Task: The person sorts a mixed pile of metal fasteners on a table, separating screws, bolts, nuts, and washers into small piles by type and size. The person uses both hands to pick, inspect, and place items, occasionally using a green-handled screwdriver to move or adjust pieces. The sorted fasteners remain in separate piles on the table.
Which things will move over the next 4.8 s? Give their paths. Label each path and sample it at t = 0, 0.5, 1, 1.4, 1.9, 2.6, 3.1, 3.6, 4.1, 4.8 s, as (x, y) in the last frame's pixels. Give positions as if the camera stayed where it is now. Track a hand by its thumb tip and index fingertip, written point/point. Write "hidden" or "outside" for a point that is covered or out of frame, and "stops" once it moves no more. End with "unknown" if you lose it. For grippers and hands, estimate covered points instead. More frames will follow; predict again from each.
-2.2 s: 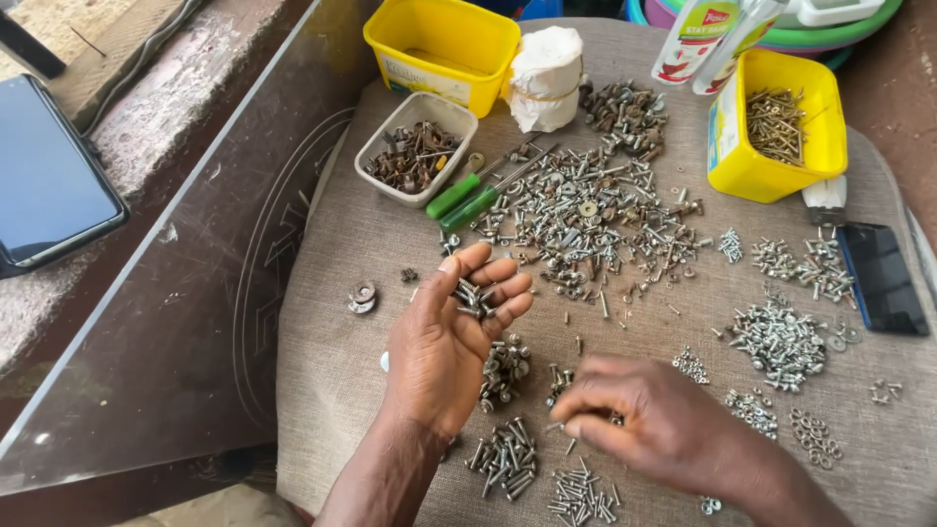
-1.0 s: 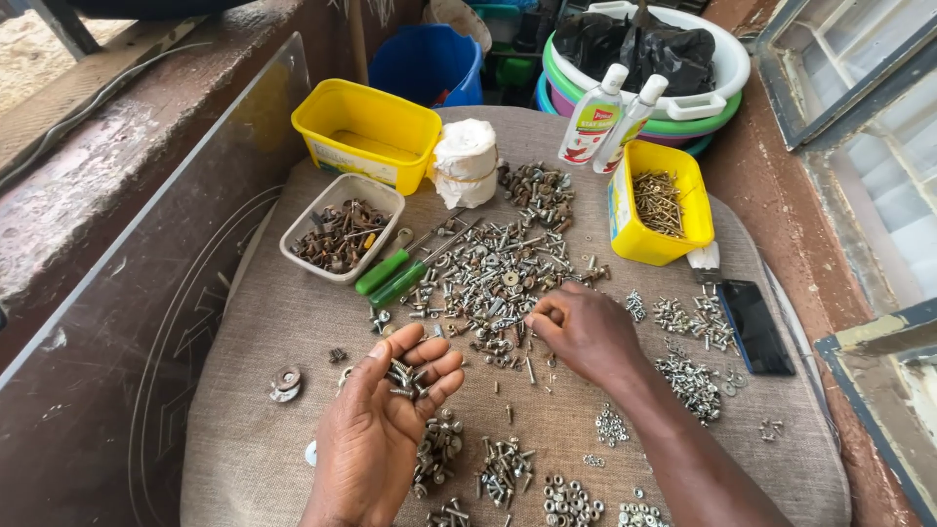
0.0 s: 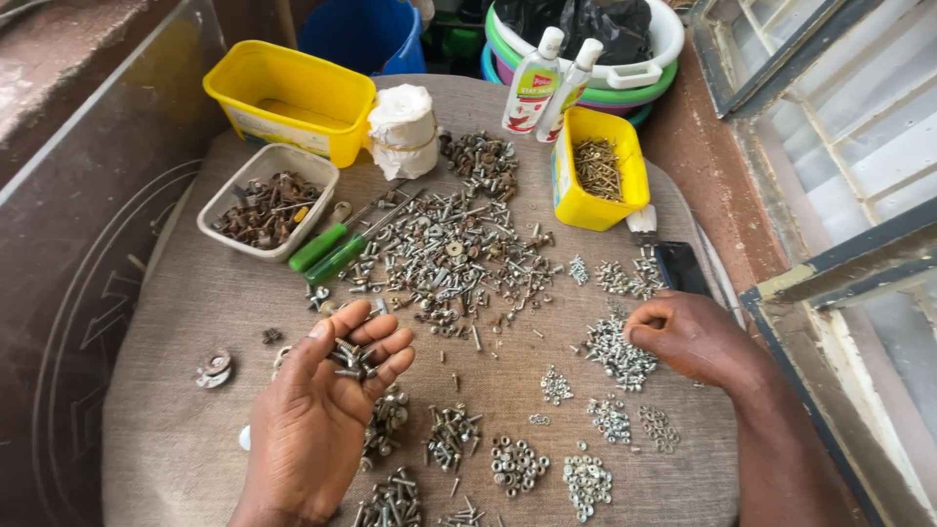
handful of steel bolts: (351, 360) (362, 354) (361, 354) (360, 357) (355, 360) (359, 358) (479, 384) hidden hidden hidden
left hand: (320, 324)/(368, 305) (334, 320)/(374, 299) (332, 321)/(374, 299) (332, 324)/(377, 299) (329, 326)/(374, 300) (321, 320)/(376, 300) (437, 352)/(500, 332) (621, 471)/(595, 381) (486, 444)/(486, 391) (426, 403)/(428, 376)
right hand: (634, 332)/(633, 350) (535, 380)/(534, 389) (475, 443)/(463, 424) (451, 460)/(443, 435) (488, 433)/(473, 415) (510, 417)/(500, 405) (534, 379)/(486, 366) unknown

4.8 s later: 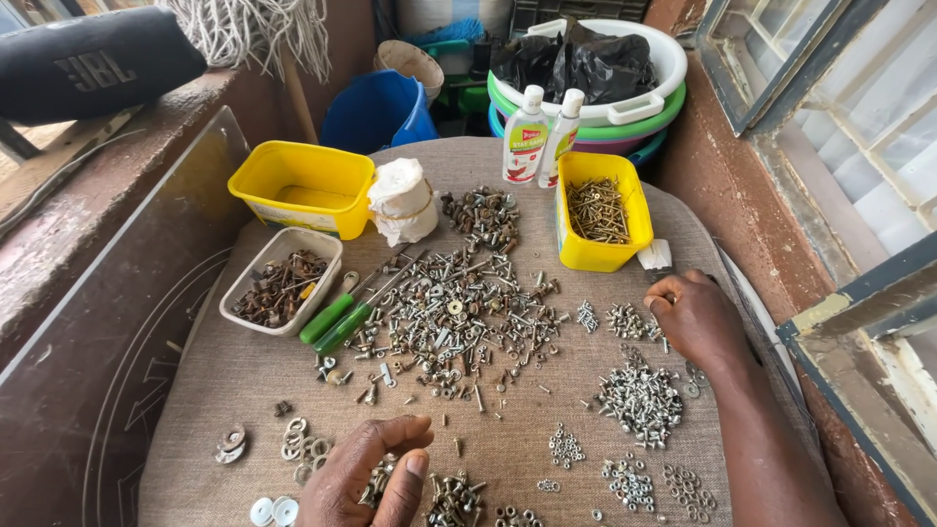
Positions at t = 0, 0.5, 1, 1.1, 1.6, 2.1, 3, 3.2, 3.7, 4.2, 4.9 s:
handful of steel bolts: hidden hidden hidden hidden hidden hidden (617, 323) (612, 325) (611, 325) (591, 329) (590, 313)
left hand: (421, 452)/(427, 426) (419, 436)/(425, 408) (347, 275)/(366, 267) (332, 276)/(349, 266) (306, 384)/(328, 366) (459, 414)/(464, 386) (448, 353)/(471, 338) (450, 347)/(462, 335) (435, 339)/(442, 326) (482, 341)/(470, 349) (483, 332)/(480, 335)
right hand: (651, 297)/(650, 302) (652, 291)/(652, 283) (608, 304)/(603, 292) (598, 312)/(589, 302) (580, 333)/(576, 328) (548, 332)/(539, 317) (592, 316)/(587, 303) (584, 319)/(579, 306) (580, 322)/(575, 310) (561, 324)/(556, 313) (560, 310)/(557, 300)

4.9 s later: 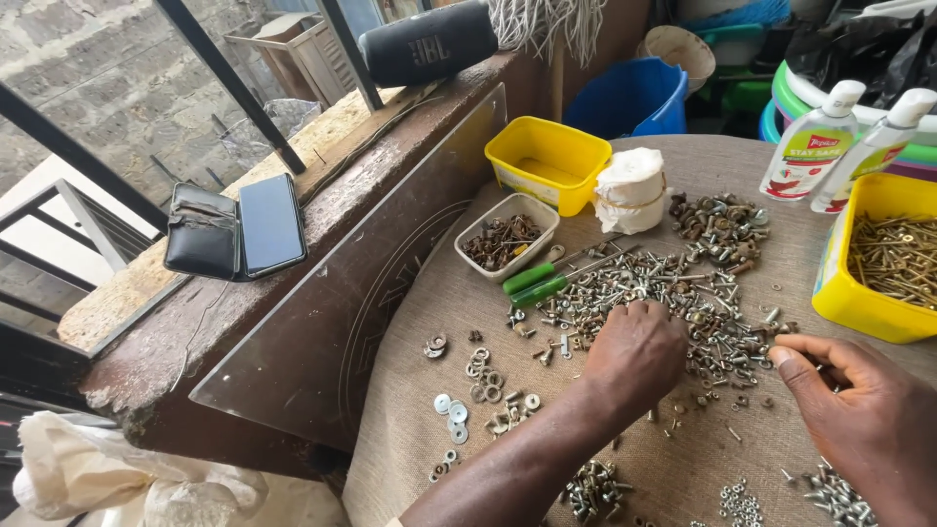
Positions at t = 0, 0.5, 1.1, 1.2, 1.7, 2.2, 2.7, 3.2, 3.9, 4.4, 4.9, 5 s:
handful of steel bolts: (830, 375) (822, 368) (814, 377) (811, 378) (832, 383) (857, 389) (858, 391) (854, 391) (890, 404) (864, 401) stops
left hand: (668, 343)/(664, 346) (647, 324)/(658, 336) (494, 436)/(498, 433) (460, 463)/(472, 458) (437, 422)/(459, 415) (640, 357)/(646, 357) (686, 325)/(695, 321) (680, 317)/(696, 316) (680, 242)/(692, 222) (659, 352)/(665, 361) (677, 356)/(677, 357) (681, 358)/(679, 362)
right hand: (782, 354)/(783, 343) (771, 354)/(773, 341) (760, 363)/(765, 351) (757, 365)/(762, 353) (802, 357)/(802, 346) (822, 353)/(817, 343) (821, 352)/(816, 342) (818, 352)/(812, 344) (853, 360)/(851, 352) (831, 364)/(825, 355) (824, 365)/(818, 355) (824, 365)/(817, 357)

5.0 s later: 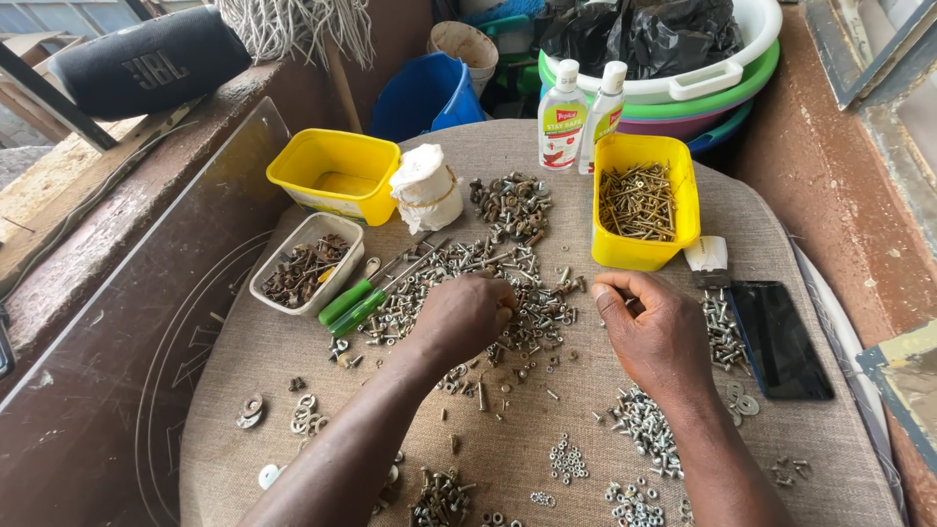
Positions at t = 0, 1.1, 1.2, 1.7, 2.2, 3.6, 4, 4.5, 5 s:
handful of steel bolts: (631, 305) (623, 302) (625, 300) (619, 298) (612, 293) (614, 302) (606, 307) hidden hidden
left hand: (509, 315)/(509, 319) (500, 310)/(504, 310) (496, 313)/(499, 315) (472, 363)/(478, 366) (416, 460)/(427, 473) (479, 315)/(500, 323) (465, 326)/(482, 336) (483, 413)/(470, 421) (388, 338)/(405, 330)
right hand: (602, 285)/(598, 281) (589, 283)/(586, 279) (591, 281)/(590, 277) (587, 286)/(586, 277) (578, 288)/(578, 278) (581, 286)/(580, 278) (579, 292)/(572, 285) (537, 340)/(523, 315) (553, 311)/(542, 299)

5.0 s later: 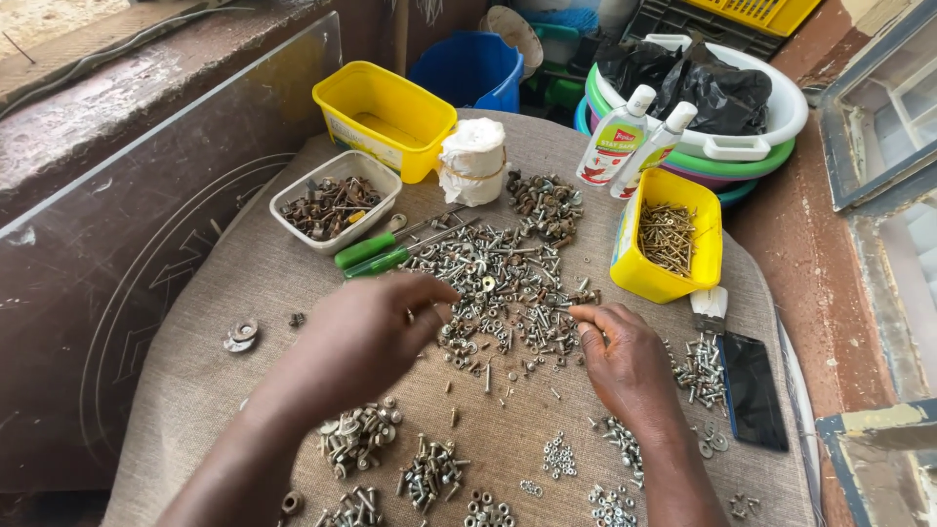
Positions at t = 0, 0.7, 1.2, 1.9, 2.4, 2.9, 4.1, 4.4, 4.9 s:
left hand: (447, 310)/(457, 305) (344, 181)/(368, 167) (372, 321)/(396, 303) unknown
right hand: (584, 325)/(571, 309) (594, 305)/(589, 294) (564, 324)/(564, 317) (568, 326)/(559, 314) (564, 325)/(568, 323) (514, 351)/(509, 342) (490, 344)/(480, 326) (454, 327)/(459, 322) (445, 347)/(447, 338)

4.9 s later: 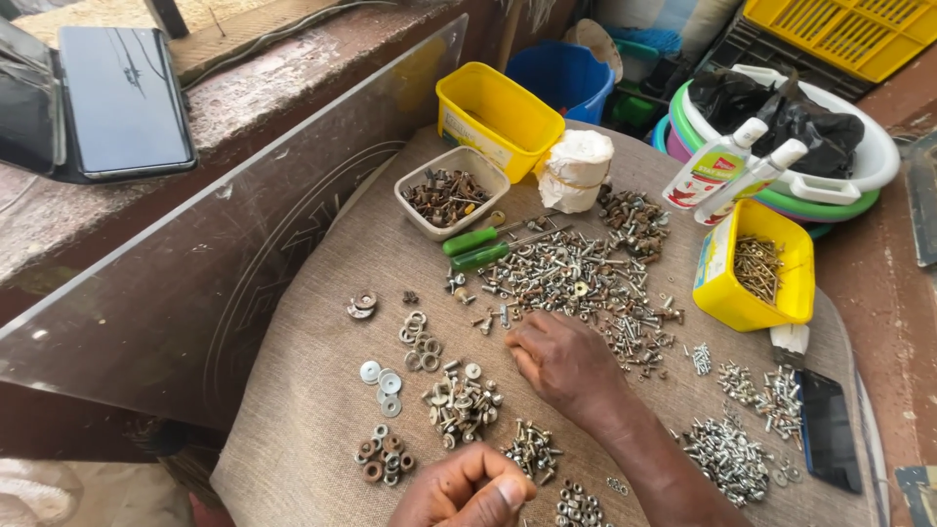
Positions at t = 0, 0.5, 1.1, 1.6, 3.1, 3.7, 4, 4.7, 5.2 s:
small bunch of short screws: hidden (535, 477) (532, 377) (465, 332) (559, 495) (563, 488) (561, 490) stops
left hand: (522, 479)/(527, 494) (510, 419)/(570, 420) (487, 326)/(565, 329) (403, 286)/(490, 280) (531, 430)/(595, 452) stops
right hand: (513, 351)/(515, 342) (559, 467)/(549, 453) (603, 328)/(595, 322) (575, 336)/(554, 318) (594, 324)/(591, 317) (590, 321)/(584, 316) (571, 330)/(571, 318) (598, 322)/(589, 320) (577, 317)/(579, 326)

